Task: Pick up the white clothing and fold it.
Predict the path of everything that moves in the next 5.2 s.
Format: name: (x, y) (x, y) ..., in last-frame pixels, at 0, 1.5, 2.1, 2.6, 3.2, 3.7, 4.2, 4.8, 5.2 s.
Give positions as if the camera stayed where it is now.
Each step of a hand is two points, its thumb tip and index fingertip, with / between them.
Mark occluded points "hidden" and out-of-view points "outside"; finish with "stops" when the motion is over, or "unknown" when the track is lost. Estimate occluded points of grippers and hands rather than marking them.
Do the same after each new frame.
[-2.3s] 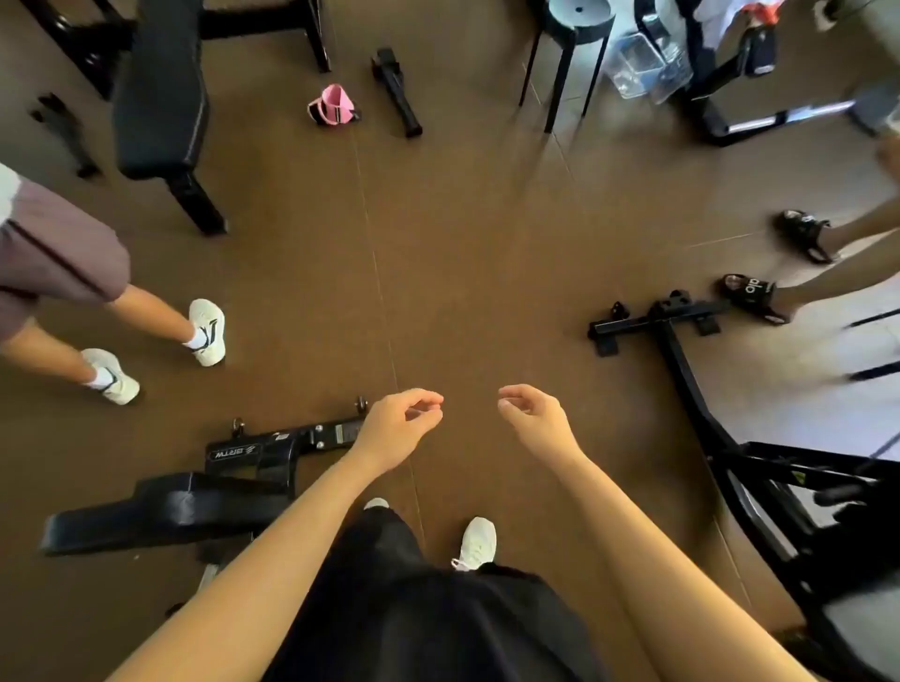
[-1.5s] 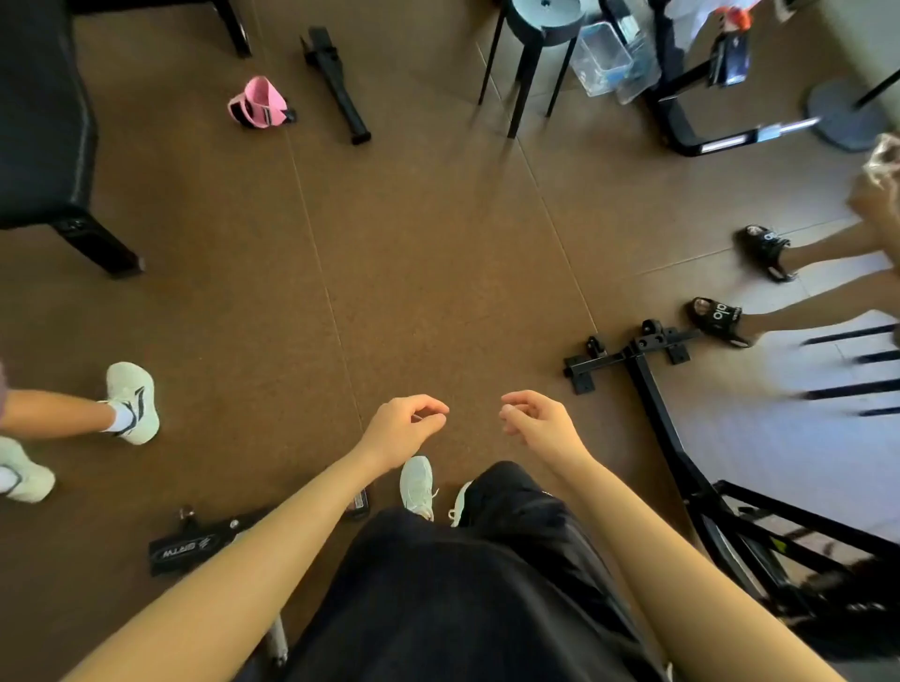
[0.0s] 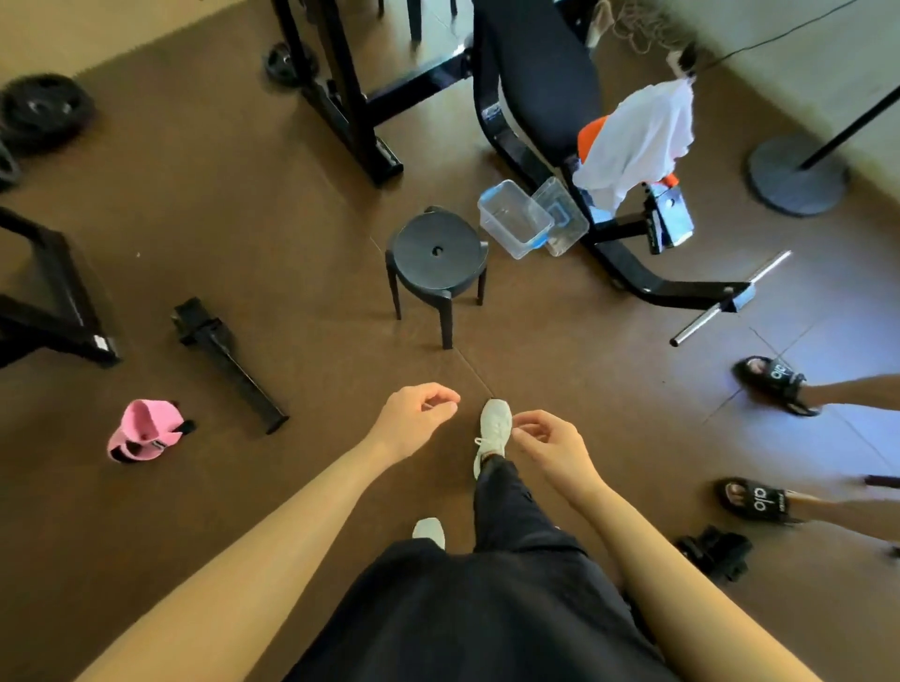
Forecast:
white shirt: (640, 138) (640, 138) (640, 138) (641, 145) (650, 108) (568, 93) (492, 116) (505, 131) (511, 168)
left hand: (452, 402)/(458, 399) (584, 50)/(584, 60) (624, 65)/(623, 76) (632, 91)/(621, 101) (677, 26)/(673, 40) (586, 15)/(595, 13) (501, 36)/(507, 39) (479, 72)/(478, 80) (516, 87)/(527, 77)
right hand: (515, 432)/(511, 423) (607, 80)/(605, 84) (640, 67)/(645, 76) (664, 92)/(674, 92) (687, 50)/(700, 52) (608, 35)/(615, 41) (519, 74)/(520, 77) (533, 80)/(534, 85) (517, 74)/(519, 77)

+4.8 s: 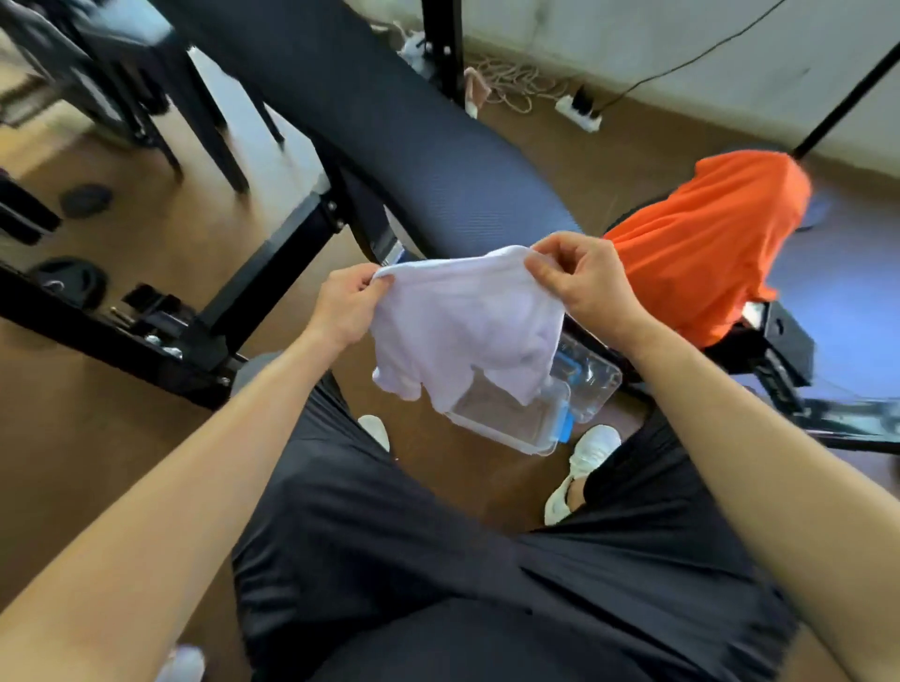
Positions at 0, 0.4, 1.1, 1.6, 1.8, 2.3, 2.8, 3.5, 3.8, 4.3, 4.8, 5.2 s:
white shirt: (464, 323) (523, 408) (456, 323) (477, 291) (465, 299) (452, 330) (502, 324) (521, 311) (496, 330) (492, 348) (583, 286) (579, 304)
left hand: (387, 273)/(394, 293) (525, 313)/(529, 274) (437, 252)/(420, 264) (382, 269)/(365, 281) (424, 238)/(430, 247) (460, 197)/(467, 199) (461, 263)/(454, 248) (515, 272)/(511, 281) (505, 236)/(511, 251) (492, 259)/(490, 265) (545, 357)/(533, 350) (484, 334)/(485, 341)
right hand: (528, 260)/(530, 267) (516, 285)/(519, 287) (566, 319)/(582, 323) (619, 224)/(615, 220) (595, 255)/(603, 228) (486, 294)/(492, 302) (519, 230)/(507, 225) (566, 234)/(574, 195) (548, 257)/(558, 232) (516, 230)/(528, 243) (637, 108)/(648, 132) (699, 123)/(709, 149)

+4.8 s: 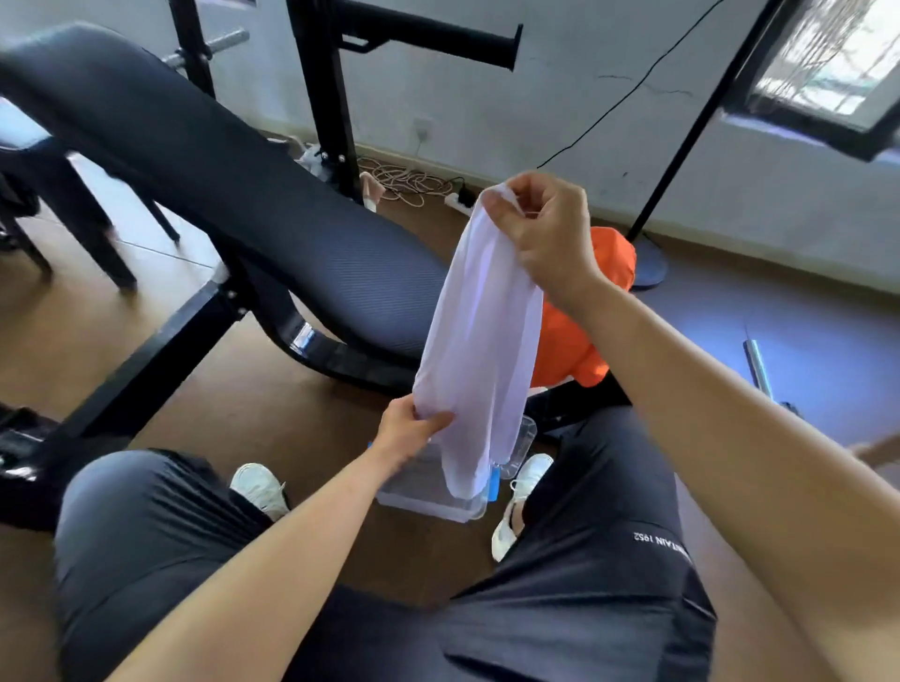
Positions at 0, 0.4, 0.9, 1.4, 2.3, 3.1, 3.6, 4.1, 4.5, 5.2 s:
white shirt: (481, 345) (484, 361) (439, 378) (405, 350) (404, 301) (373, 366) (383, 414) (395, 400) (425, 390) (456, 372)
left hand: (455, 414)/(444, 409) (396, 400)/(397, 408) (325, 399)/(290, 408) (247, 287)/(238, 313) (256, 213)/(257, 219) (326, 248)/(329, 253) (371, 291)/(377, 294) (354, 318)/(355, 308) (415, 363)/(425, 339) (437, 390)/(421, 348)
right hand: (486, 195)/(498, 212) (540, 206)/(551, 224) (540, 250)/(553, 270) (532, 241)/(536, 258) (513, 166)/(513, 170) (447, 232)/(448, 231) (374, 315)/(377, 290) (420, 304)/(415, 296) (435, 290)/(427, 283) (469, 257)/(458, 259)

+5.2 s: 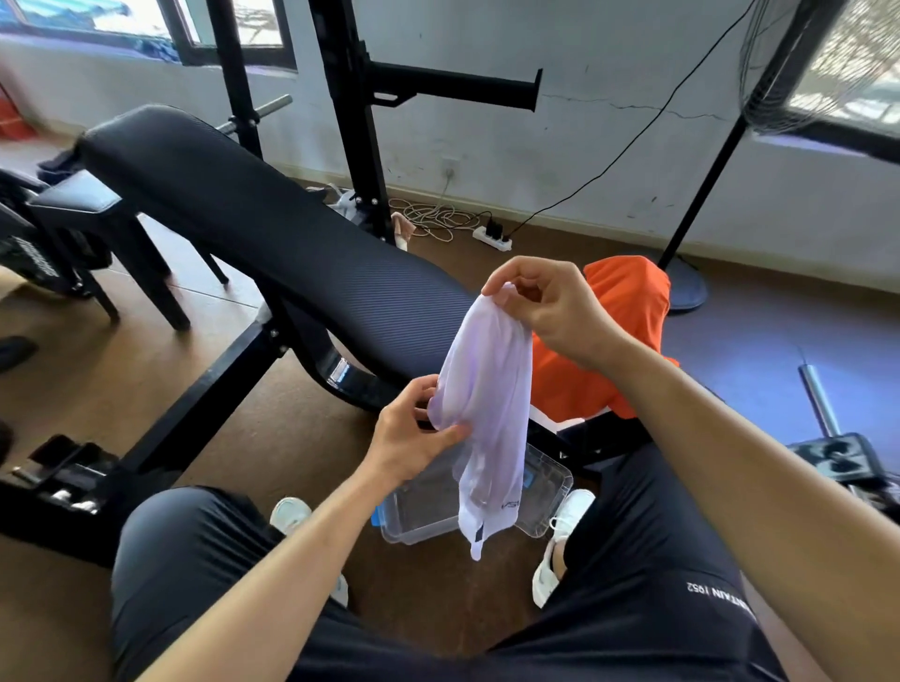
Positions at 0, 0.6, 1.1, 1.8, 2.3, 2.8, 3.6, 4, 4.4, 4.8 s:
white shirt: (488, 408) (454, 394) (413, 350) (404, 362) (402, 374) (416, 392) (444, 407) (452, 388) (425, 362) (460, 340)
left hand: (469, 426)/(452, 384) (360, 317)/(366, 326) (328, 223)/(326, 244) (325, 212)/(324, 214) (343, 249)/(352, 244) (378, 260)/(397, 260) (392, 332)/(403, 352) (415, 286)/(419, 294) (392, 240)/(402, 251) (470, 360)/(458, 345)
right hand: (497, 295)/(486, 298) (522, 310)/(509, 295) (503, 270)/(503, 258) (479, 240)/(480, 242) (461, 252)/(471, 259) (393, 306)/(416, 274) (455, 292)/(462, 274) (483, 298)/(472, 284) (456, 254)/(444, 231) (466, 197)/(455, 169)

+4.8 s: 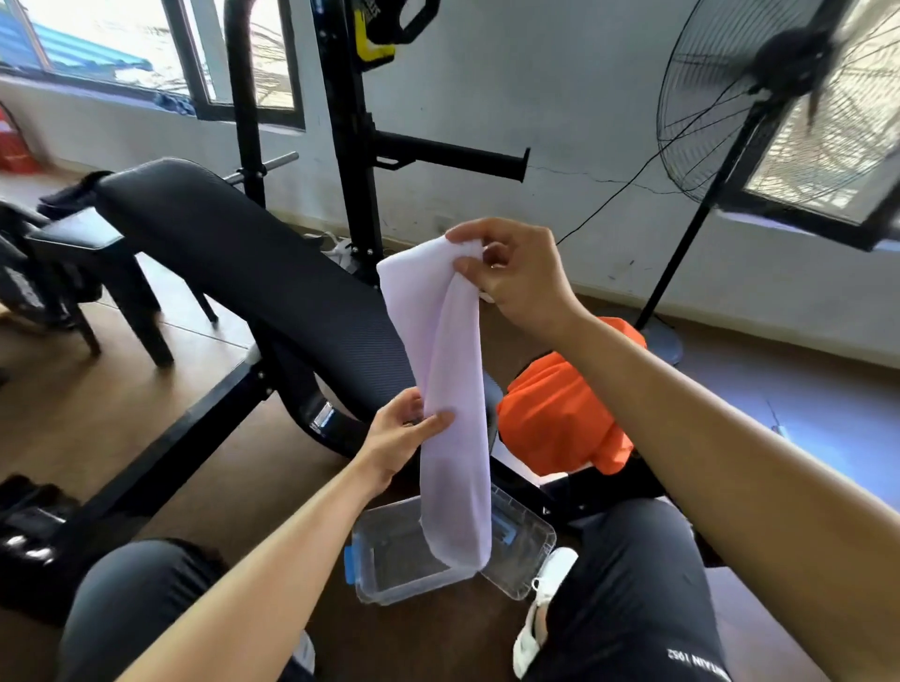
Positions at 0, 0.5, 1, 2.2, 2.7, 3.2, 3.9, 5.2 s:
white shirt: (450, 394) (466, 406) (372, 480) (450, 537) (436, 533) (464, 518) (471, 526) (417, 527)
left hand: (458, 412)/(447, 397) (441, 428)/(435, 422) (380, 424)/(376, 414) (433, 499)/(431, 472) (443, 472)/(435, 458) (443, 532)/(436, 519) (423, 537)/(424, 524) (411, 523)/(406, 491)
right hand: (461, 264)/(452, 240) (548, 283)/(544, 263) (481, 424)/(487, 403) (451, 490)/(450, 478) (439, 479)/(439, 468) (491, 450)/(487, 441) (546, 443)/(546, 443) (450, 521)/(456, 486)

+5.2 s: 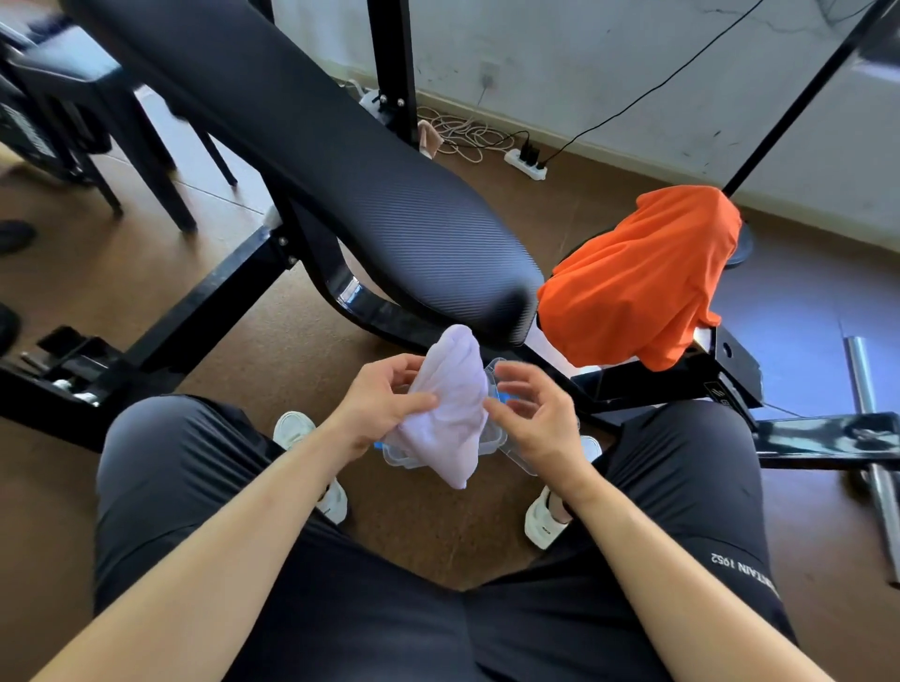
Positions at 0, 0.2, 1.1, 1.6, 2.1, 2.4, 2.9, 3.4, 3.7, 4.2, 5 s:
white shirt: (447, 405) (455, 434) (461, 410) (477, 398) (443, 390) (434, 385) (437, 396) (426, 378) (428, 381) (427, 417) (408, 427)
clear plastic box with blue latches: (422, 444) (422, 444) (422, 444) (422, 444) (422, 444) (422, 444) (422, 444) (422, 444) (422, 444) (433, 383) (433, 399)
left hand: (441, 400)/(437, 368) (441, 419)/(455, 388) (449, 383)/(444, 367) (467, 411)/(457, 403) (422, 369)/(427, 368) (437, 363)/(423, 356) (425, 362)/(424, 345) (420, 341)/(413, 341) (423, 353)/(411, 350) (393, 429)/(369, 418) (379, 439)/(374, 415)
right hand: (483, 401)/(492, 367) (476, 412)/(478, 371) (484, 405)/(492, 367) (509, 383)/(519, 365) (469, 416)/(468, 368) (442, 442)/(440, 379) (454, 412)/(461, 343) (434, 380)/(425, 343) (430, 381)/(423, 350) (429, 413)/(426, 393) (415, 438)/(418, 409)

